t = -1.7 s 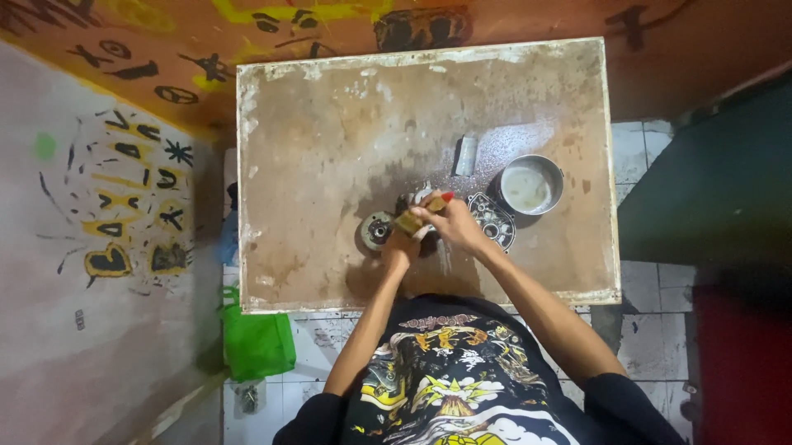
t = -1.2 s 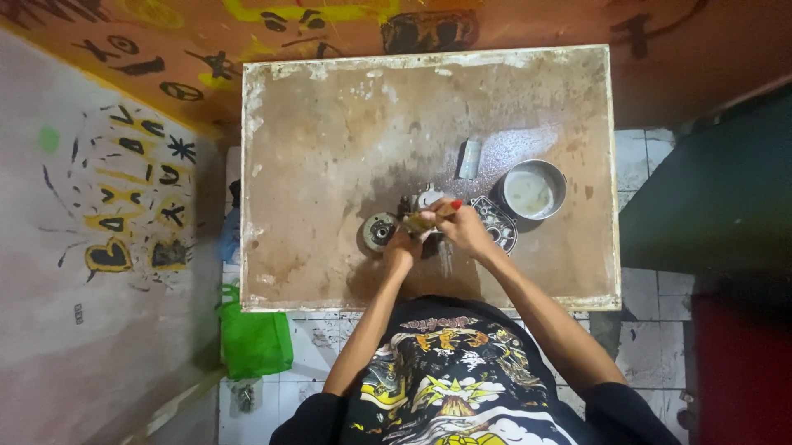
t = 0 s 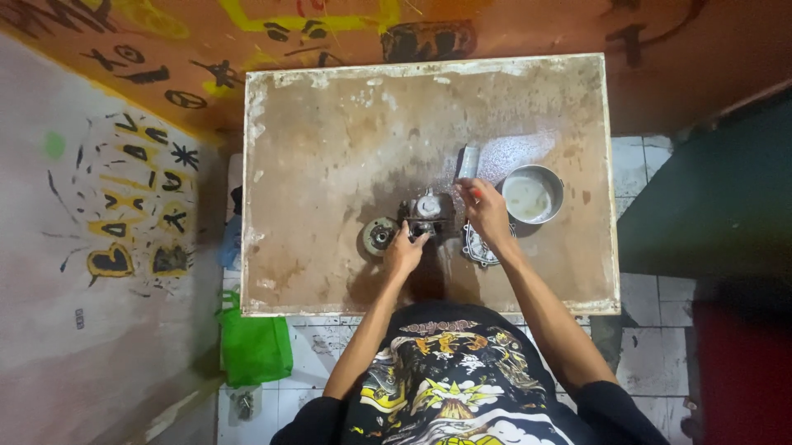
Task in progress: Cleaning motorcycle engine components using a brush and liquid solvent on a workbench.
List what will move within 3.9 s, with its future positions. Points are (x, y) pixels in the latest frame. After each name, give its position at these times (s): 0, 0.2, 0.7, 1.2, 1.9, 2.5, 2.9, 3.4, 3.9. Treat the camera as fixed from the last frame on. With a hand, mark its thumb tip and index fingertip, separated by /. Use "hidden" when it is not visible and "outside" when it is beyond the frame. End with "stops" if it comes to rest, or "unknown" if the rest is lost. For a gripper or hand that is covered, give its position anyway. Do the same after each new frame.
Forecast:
paintbrush with red-tipped wooden handle: (467, 193) (435, 224) (429, 221) (423, 224) (436, 193) (469, 193) (491, 196) (484, 190) (468, 209)
left hand: (427, 234)/(403, 219) (408, 226)/(412, 226) (424, 232)/(406, 219) (422, 230)/(408, 222) (426, 229)/(402, 213) (427, 231)/(401, 216) (426, 231)/(401, 216) (425, 229)/(400, 215) (432, 225)/(404, 215)
right hand: (461, 190)/(459, 183) (436, 223)/(427, 216) (429, 219)/(419, 207) (430, 226)/(413, 218) (427, 195)/(419, 184) (465, 188)/(467, 187) (487, 192)/(486, 190) (476, 189)/(472, 186) (464, 210)/(459, 201)

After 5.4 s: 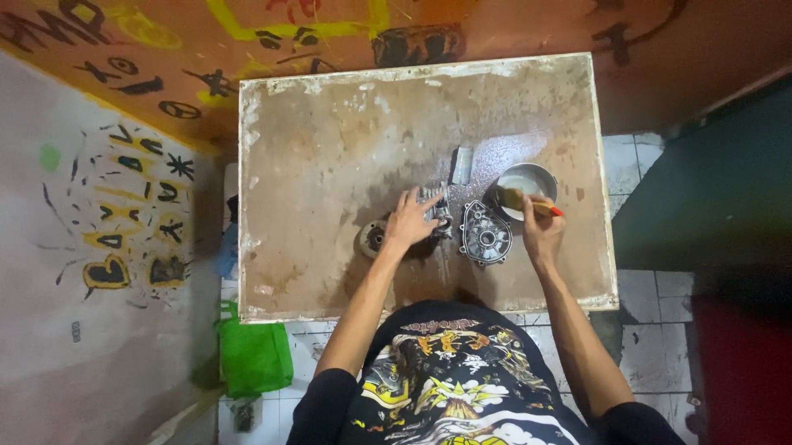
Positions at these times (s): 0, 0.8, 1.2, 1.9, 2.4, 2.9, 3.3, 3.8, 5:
paintbrush with red-tipped wooden handle: (530, 204) (534, 196) (536, 199) (548, 199) (483, 213) (473, 223) (453, 241) (448, 244) (455, 235)
left hand: (440, 223)/(442, 191) (439, 202)/(414, 180) (442, 222)/(422, 190) (435, 216)/(408, 187) (430, 220)/(412, 187) (429, 219)/(411, 186) (424, 222)/(412, 185) (425, 223)/(410, 187) (416, 230)/(412, 186)
right hand: (526, 198)/(528, 197) (536, 187)/(536, 191) (535, 194)/(531, 202) (554, 192)/(549, 193) (482, 208)/(482, 206) (468, 223)/(464, 216) (448, 245)/(447, 237) (444, 250)/(444, 243) (452, 234)/(453, 234)

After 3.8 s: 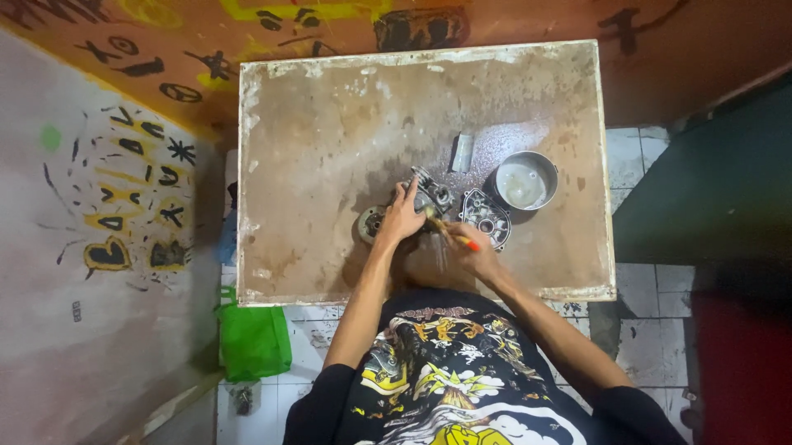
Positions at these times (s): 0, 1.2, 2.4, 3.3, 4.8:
right hand: (446, 238)/(445, 230) (454, 222)/(456, 222) (453, 225)/(452, 223) (455, 242)/(445, 225) (459, 237)/(453, 221)

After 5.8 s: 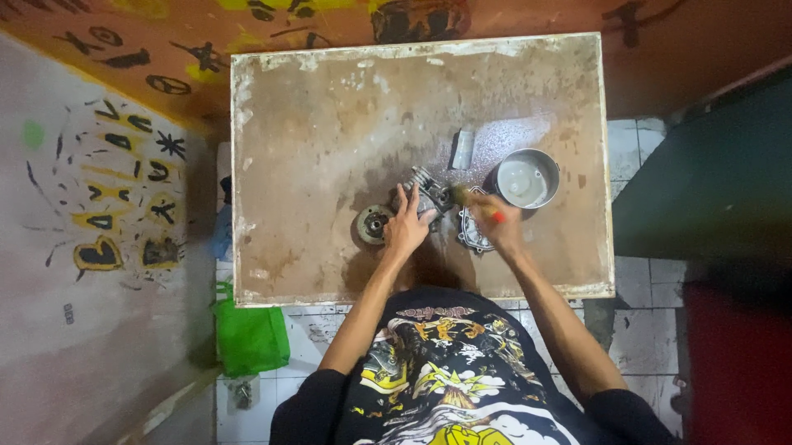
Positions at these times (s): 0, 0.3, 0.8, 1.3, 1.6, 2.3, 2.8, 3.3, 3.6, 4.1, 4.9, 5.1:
paintbrush with red-tipped wooden handle: (476, 204) (464, 231) (474, 227) (506, 202) (457, 243) (489, 211) (469, 227) (473, 225) (478, 222) (478, 217) (475, 223) (488, 208)
right hand: (472, 207)/(471, 197) (460, 234)/(460, 224) (474, 228)/(474, 221) (502, 197)/(502, 196) (459, 242)/(456, 236) (486, 208)/(484, 206) (472, 221)/(467, 220) (474, 218)/(473, 218) (477, 216)/(474, 217) (483, 211)/(480, 211) (476, 216)/(474, 215) (488, 207)/(486, 205)

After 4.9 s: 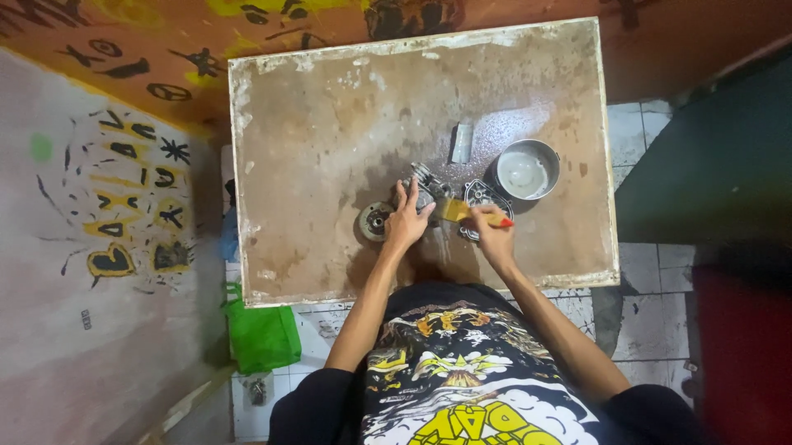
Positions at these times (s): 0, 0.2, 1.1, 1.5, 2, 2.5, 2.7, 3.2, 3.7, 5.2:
paintbrush with red-tipped wooden handle: (475, 215) (488, 200) (489, 201) (486, 205) (490, 198) (480, 209) (460, 216) (468, 210) (479, 202) (460, 216)
right hand: (476, 209)/(474, 207) (487, 199)/(486, 197) (486, 202)/(483, 199) (480, 210)/(477, 206) (488, 197)/(485, 198) (477, 213)/(472, 208) (457, 230)/(451, 220) (465, 214)/(463, 205) (475, 201)/(473, 196) (456, 214)/(455, 211)

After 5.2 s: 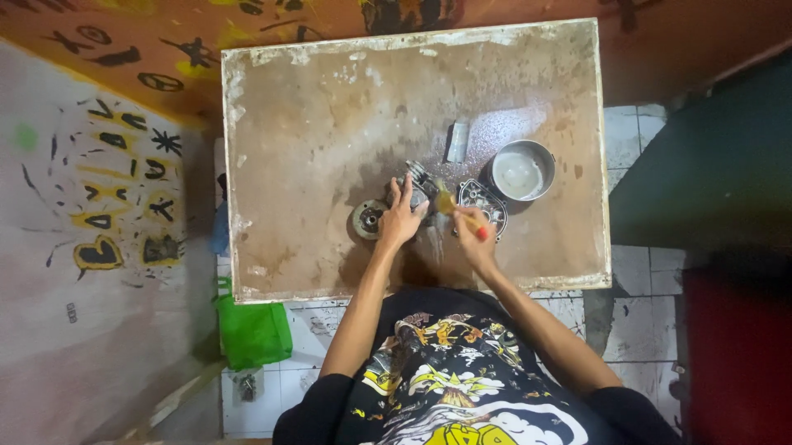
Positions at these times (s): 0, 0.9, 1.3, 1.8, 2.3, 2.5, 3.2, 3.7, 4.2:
paintbrush with red-tipped wooden handle: (460, 216) (466, 222) (463, 219) (453, 227) (454, 221) (445, 244) (454, 228) (461, 216) (445, 184)
left hand: (427, 204)/(406, 173) (428, 205)/(407, 174) (428, 204)/(407, 173) (427, 205)/(407, 175) (427, 203)/(405, 174) (427, 205)/(408, 174) (428, 206)/(408, 174) (422, 209)/(385, 187) (430, 209)/(389, 188)
right hand: (456, 214)/(455, 212) (466, 217)/(461, 215) (462, 216)/(458, 215) (450, 227)/(448, 220) (454, 233)/(446, 219) (438, 249)/(432, 242) (459, 240)/(452, 229) (461, 223)/(459, 210) (445, 197)/(434, 187)

